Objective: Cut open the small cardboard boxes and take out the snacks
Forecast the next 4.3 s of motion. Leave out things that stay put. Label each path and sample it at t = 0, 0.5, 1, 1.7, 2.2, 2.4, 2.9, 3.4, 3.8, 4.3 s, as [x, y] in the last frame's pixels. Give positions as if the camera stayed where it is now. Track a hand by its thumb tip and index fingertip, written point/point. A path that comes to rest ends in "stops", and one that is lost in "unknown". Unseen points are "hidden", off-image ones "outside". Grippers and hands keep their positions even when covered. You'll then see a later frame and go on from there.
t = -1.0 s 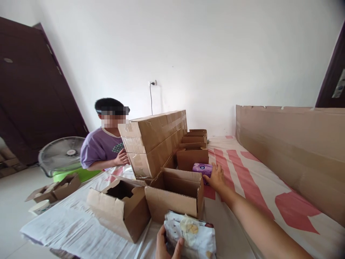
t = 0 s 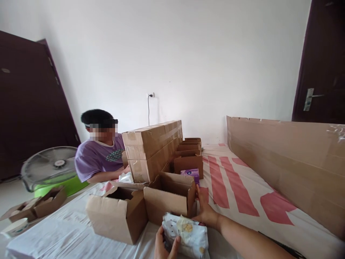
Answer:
white snack packet: [186, 235] [186, 237] [188, 238] [182, 208] stops
small open cardboard box: [170, 198] [181, 193] [186, 190] [186, 182] stops
small cardboard box with tear strip: [118, 214] [118, 214] [118, 214] [118, 214] [118, 214] [124, 212] [123, 217] [122, 222] outside [213, 245]
left hand: [174, 234]/[165, 226] [175, 233]/[166, 224] [176, 234]/[166, 223] [172, 210]/[165, 204] [135, 212]/[131, 199] [126, 213]/[122, 199] [126, 213]/[125, 210] [116, 217]/[120, 214] [171, 255]/outside [213, 228]/[216, 216]
right hand: [188, 223]/[195, 184] [198, 208]/[202, 179] [203, 214]/[202, 200] [205, 225]/[202, 211] [205, 227]/[202, 219] [205, 227]/[202, 221] [205, 227]/[202, 223] [204, 230]/[202, 226] [217, 240]/[214, 220] outside/[228, 233]

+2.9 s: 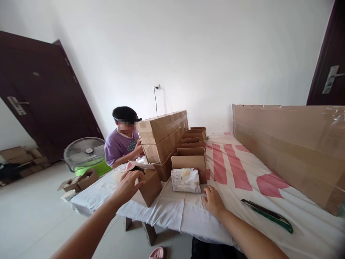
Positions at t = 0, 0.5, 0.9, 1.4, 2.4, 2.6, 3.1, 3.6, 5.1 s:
small cardboard box with tear strip: [141, 184] [141, 187] [172, 213] [206, 202] [208, 205] stops
green utility knife: [268, 215] [268, 215] [268, 215] [268, 215] [268, 215] [254, 205] [262, 206] [219, 183] [262, 211]
left hand: [144, 180]/[142, 179] [136, 182]/[139, 181] [175, 202]/[177, 206] [206, 190]/[209, 182] [192, 183]/[190, 186] [192, 183]/[190, 186] [196, 189]/[189, 185] [195, 190]/[190, 185] [196, 191]/[195, 178]
right hand: [205, 196]/[203, 193] [204, 198]/[202, 195] [211, 201]/[210, 189] [221, 211]/[218, 194] [235, 195]/[230, 186] [248, 203]/[246, 198] [259, 205]/[250, 197] [213, 182]/[208, 180] [235, 181]/[234, 183]

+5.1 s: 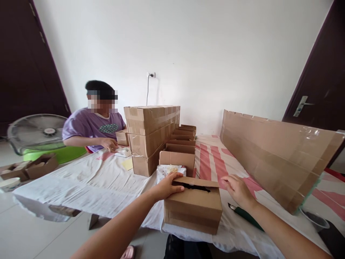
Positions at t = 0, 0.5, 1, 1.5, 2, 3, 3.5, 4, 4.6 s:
right hand: [222, 182]/[220, 184] [192, 183]/[191, 186] [198, 180]/[197, 183] [222, 179]/[220, 182] [239, 236]/[235, 239] [251, 235]/[246, 234] [249, 248]/[239, 235] [248, 242]/[240, 233] [262, 225]/[257, 223]

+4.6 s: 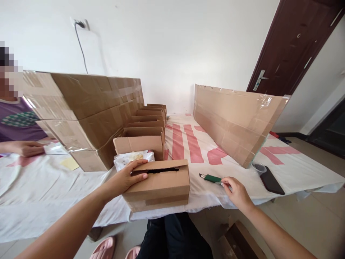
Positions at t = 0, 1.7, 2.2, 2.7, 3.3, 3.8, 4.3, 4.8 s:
small cardboard box with tear strip: [157, 186] [157, 186] [159, 185] [169, 186] [167, 185] [172, 189] [176, 187] [167, 181]
red snack packet: hidden hidden hidden [138, 210] [138, 210] [138, 210] [136, 195] [135, 185]
left hand: [148, 172]/[147, 161] [146, 170]/[144, 159] [141, 166]/[139, 175] [134, 191]/[136, 196] [141, 210]/[144, 203] [141, 214]/[142, 210] [147, 225]/[147, 221] [136, 201]/[137, 203]

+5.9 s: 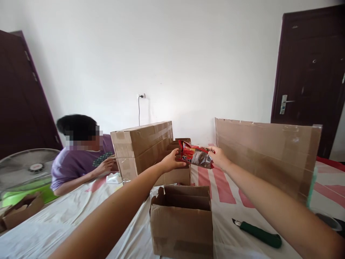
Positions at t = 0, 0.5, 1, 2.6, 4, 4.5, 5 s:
small cardboard box with tear strip: [182, 219] [182, 219] [182, 219] hidden hidden [174, 206] [167, 195]
red snack packet: [195, 155] [187, 153] [188, 155] [203, 244] hidden [188, 238] [174, 228]
left hand: [187, 164]/[182, 151] [181, 156]/[179, 154] [185, 160]/[181, 154] unknown
right hand: [209, 153]/[204, 151] [200, 156]/[202, 154] [195, 161]/[200, 151] outside/[207, 237] unknown

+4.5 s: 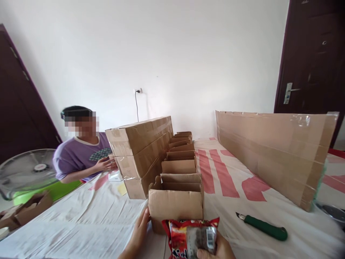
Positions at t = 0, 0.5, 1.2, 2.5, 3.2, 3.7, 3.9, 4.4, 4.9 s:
small cardboard box with tear strip: [176, 203] [168, 193] [169, 187] [169, 187] [169, 187] [169, 187] [169, 187] [169, 181] [170, 177]
red snack packet: [191, 239] [177, 224] [170, 225] [172, 220] [170, 221] [171, 220] [174, 221] [172, 214] [172, 207]
left hand: [150, 209]/[156, 205] [159, 215]/[155, 210] [148, 217]/[148, 201] [158, 217]/[151, 206] [157, 216]/[146, 204] [156, 216]/[145, 203] [164, 225]/[163, 207] [169, 222]/[177, 201] [172, 213]/[178, 195]
right hand: [195, 249]/[197, 231] [190, 231]/[194, 213] [189, 234]/[189, 218] [189, 234]/[194, 213] [189, 240]/[187, 218] [190, 241]/[186, 217] [189, 242]/[186, 218] [190, 244]/[186, 220] [190, 245]/[185, 223]

